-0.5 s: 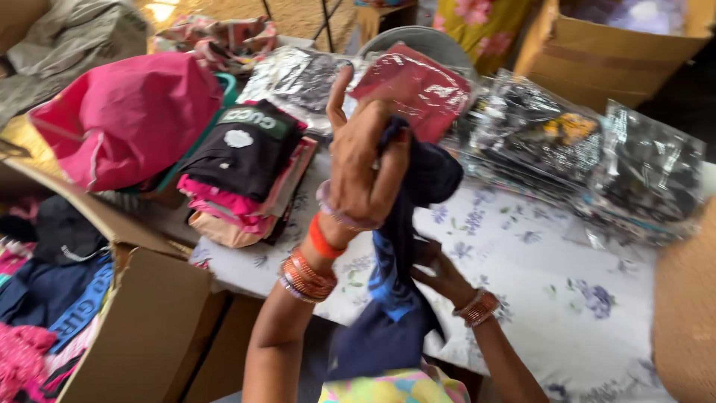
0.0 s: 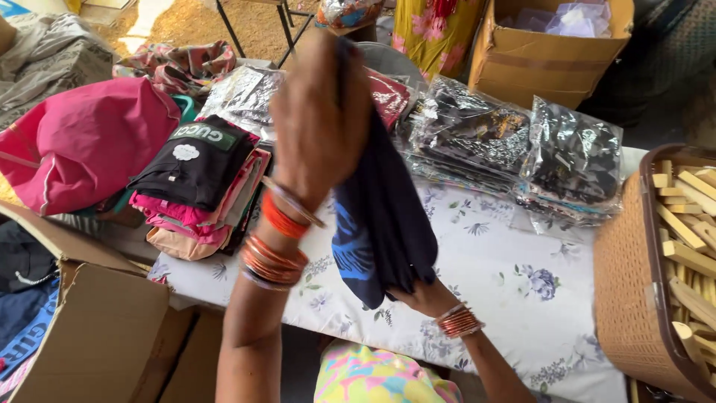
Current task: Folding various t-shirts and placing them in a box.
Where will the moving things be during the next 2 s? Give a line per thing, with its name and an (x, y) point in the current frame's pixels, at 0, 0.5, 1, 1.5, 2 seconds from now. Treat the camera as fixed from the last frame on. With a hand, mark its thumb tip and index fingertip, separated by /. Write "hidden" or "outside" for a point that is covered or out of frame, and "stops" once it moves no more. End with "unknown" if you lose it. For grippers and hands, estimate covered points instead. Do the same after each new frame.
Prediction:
navy t-shirt with blue print: (380, 207) (426, 249) (400, 169) (412, 235) (408, 257)
left hand: (354, 60)/(343, 70) (310, 198)/(325, 153) (307, 115)/(314, 101) (317, 265)/(318, 258) (315, 311)/(317, 298)
right hand: (408, 292)/(390, 287) (570, 252)/(555, 238) (531, 185)/(527, 175) (534, 301)/(519, 271) (541, 343)/(518, 309)

